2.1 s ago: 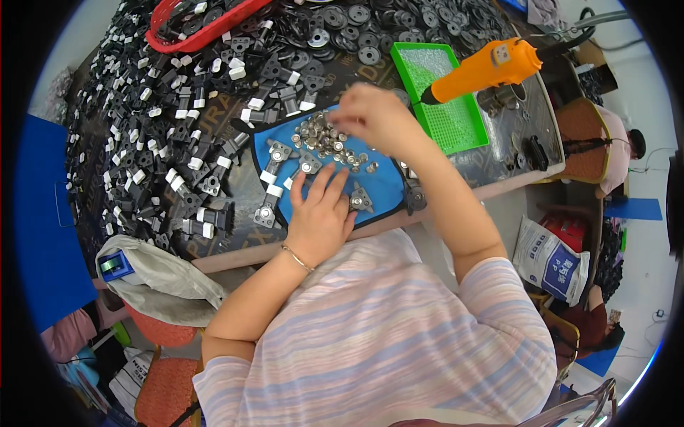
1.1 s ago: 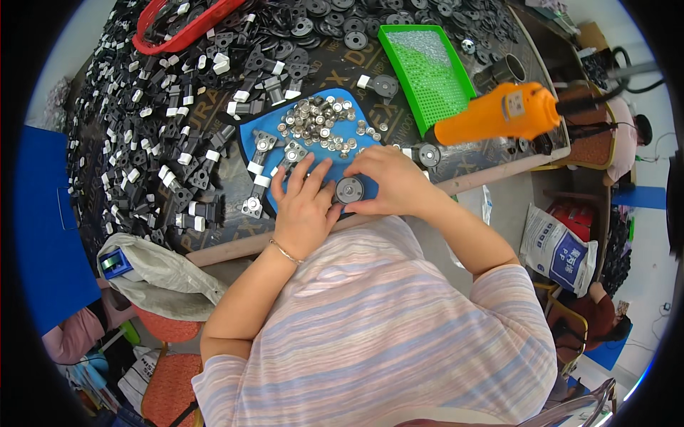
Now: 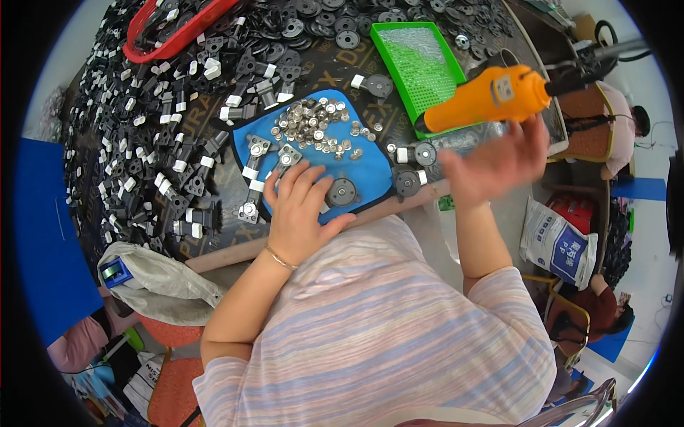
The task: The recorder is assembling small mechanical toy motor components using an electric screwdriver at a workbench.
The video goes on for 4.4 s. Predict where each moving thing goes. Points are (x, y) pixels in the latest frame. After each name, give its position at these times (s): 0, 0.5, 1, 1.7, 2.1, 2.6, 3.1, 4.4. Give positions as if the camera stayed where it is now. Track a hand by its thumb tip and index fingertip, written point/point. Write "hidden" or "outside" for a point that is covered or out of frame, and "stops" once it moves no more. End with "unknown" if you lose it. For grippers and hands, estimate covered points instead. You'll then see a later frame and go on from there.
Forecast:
orange electric screwdriver: (487, 99) (525, 97) (507, 105) (531, 114) (479, 142) (456, 138) (488, 145) (454, 150)
dark gray round disc: (341, 192) (342, 192) (357, 183) stops
left hand: (348, 215)/(328, 187) (349, 209)/(337, 181) (365, 199)/(350, 174) (365, 198)/(351, 171) (367, 196)/(357, 167) (367, 197)/(357, 170) (364, 187)/(365, 175) (367, 197)/(359, 166)
right hand: (429, 156)/(522, 118) (493, 86)/(503, 69) (473, 99)/(480, 83) (498, 105)/(502, 88) (426, 159)/(421, 123) (402, 160)/(399, 129) (454, 164)/(436, 129) (401, 167)/(401, 133)

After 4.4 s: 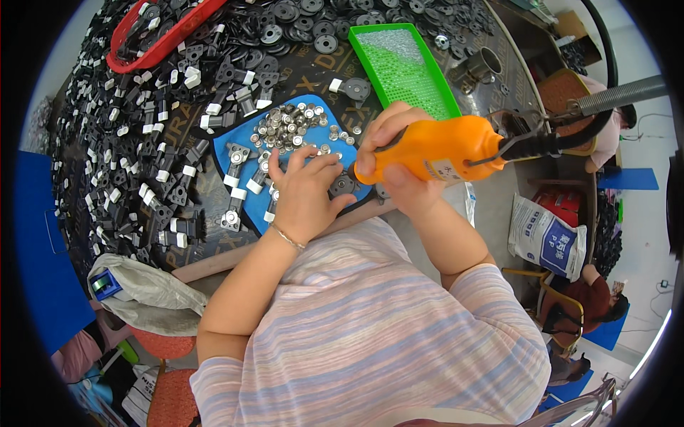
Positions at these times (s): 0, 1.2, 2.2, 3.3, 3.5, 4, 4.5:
orange electric screwdriver: (431, 151) (421, 136) (504, 126) (482, 127) (487, 135) (490, 135) (493, 138)
dark gray round disc: hidden hidden hidden hidden hidden (315, 146) (304, 187)
left hand: (350, 200)/(340, 170) (349, 203)/(339, 170) (307, 203)/(294, 189) (318, 57)/(308, 51) (324, 60)/(301, 52) (316, 157)/(324, 125) (310, 202)/(308, 169)
right hand: (378, 169)/(378, 136) (383, 166)/(376, 128) (478, 117)/(497, 100) (447, 128)/(465, 104) (451, 134)/(469, 111) (452, 137)/(473, 112) (457, 140)/(472, 115)

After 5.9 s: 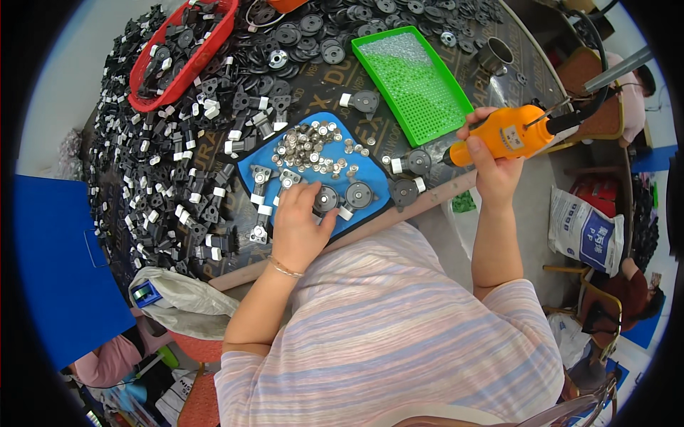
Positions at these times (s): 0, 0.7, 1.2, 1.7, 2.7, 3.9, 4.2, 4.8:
orange electric screwdriver: hidden (555, 126) (515, 96) (512, 92) (385, 168) (370, 159) (379, 167) (494, 134)
left hand: (332, 212)/(319, 185) (329, 213)/(315, 187) (328, 215)/(314, 188) (327, 217)/(314, 190) (342, 209)/(326, 186) (343, 210)/(328, 185) (342, 208)/(326, 185) (331, 212)/(322, 200)

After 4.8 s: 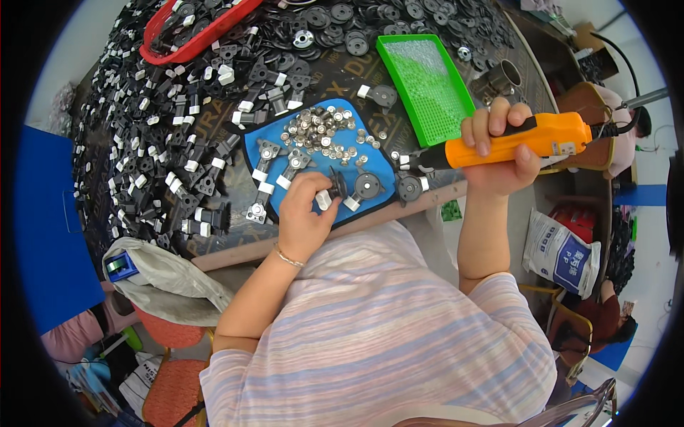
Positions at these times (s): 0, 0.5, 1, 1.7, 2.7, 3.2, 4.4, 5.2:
orange electric screwdriver: (514, 142) (517, 151) (533, 157) (541, 120) (517, 98) (516, 94) (523, 101) (466, 91)
dark gray round disc: (339, 184) (340, 182) (337, 189) (323, 191) (394, 139) (396, 142) stops
gray bracket with white tip: (325, 197) (329, 196) (327, 185) (310, 208) (376, 143) (378, 147) hidden hidden
left hand: (335, 200)/(329, 185) (337, 199)/(331, 184) (335, 207)/(333, 182) (316, 213)/(311, 205) (380, 150)/(381, 134) (381, 151)/(384, 138) (384, 151)/(387, 139) (389, 150)/(391, 141)
right hand: (527, 156)/(514, 118) (522, 166)/(515, 130) (540, 172)/(534, 136) (525, 108)/(535, 97) (488, 90)/(494, 76) (486, 86)/(493, 74) (494, 100)/(490, 79) (423, 113)/(427, 88)

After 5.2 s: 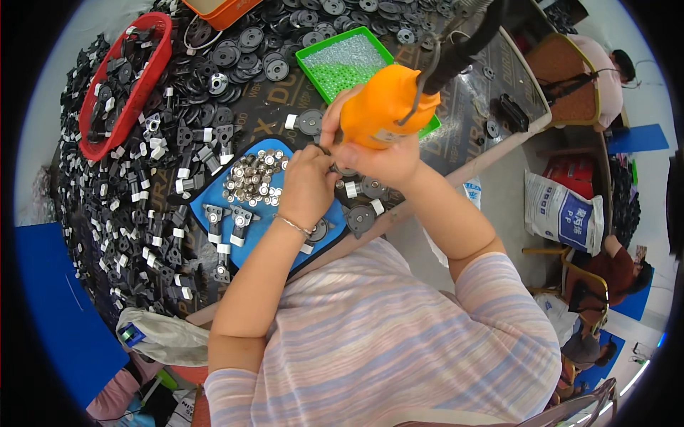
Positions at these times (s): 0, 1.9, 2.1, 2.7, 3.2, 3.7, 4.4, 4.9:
orange electric screwdriver: (385, 109) (427, 103) (415, 107) (406, 120) (486, 118) (497, 123) (431, 72) (415, 59)
dark gray round disc: (345, 165) (349, 162) (349, 162) (350, 159) (167, 65) hidden hidden hidden
gray disc assembly with white tip: (307, 122) (307, 122) (307, 122) (307, 122) (307, 122) (307, 122) (339, 159) (341, 161)
left hand: (337, 173)/(336, 163) (336, 176)/(335, 164) (335, 177)/(334, 165) (336, 171)/(334, 161) (167, 96)/(152, 89) (268, 149)/(258, 128) (322, 168)/(326, 149) (325, 171)/(329, 155)
right hand: (332, 156)/(333, 121) (376, 132)/(371, 102) (363, 134)/(367, 109) (367, 162)/(351, 132) (476, 130)/(466, 96) (476, 130)/(478, 103) (388, 75)/(400, 56) (374, 62)/(385, 45)

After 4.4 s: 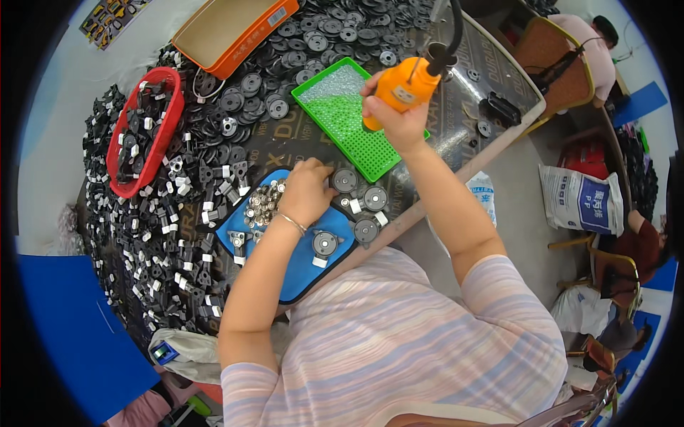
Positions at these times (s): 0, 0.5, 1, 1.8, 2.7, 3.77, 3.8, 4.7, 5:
orange electric screwdriver: (402, 90) (386, 81) (395, 78) (391, 128) (373, 89) (403, 137) (401, 137) (427, 131) (431, 130)
gray disc assembly with white tip: (343, 180) (344, 181) (344, 180) (344, 182) (345, 181) (345, 179) (345, 180) (285, 153) hidden
left hand: (330, 191)/(331, 173) (333, 193)/(335, 178) (334, 192)/(335, 179) (337, 192)/(336, 180) (337, 192)/(335, 181) (337, 192)/(336, 181) (337, 192)/(336, 181) (274, 159)/(270, 157) (187, 141)/(161, 126)
right hand: (366, 100)/(372, 82) (352, 91)/(359, 75) (362, 86)/(365, 73) (346, 152)/(351, 131) (340, 101)/(344, 84) (363, 164)/(362, 139) (361, 164)/(361, 139) (414, 159)/(395, 129) (414, 146)/(405, 116)

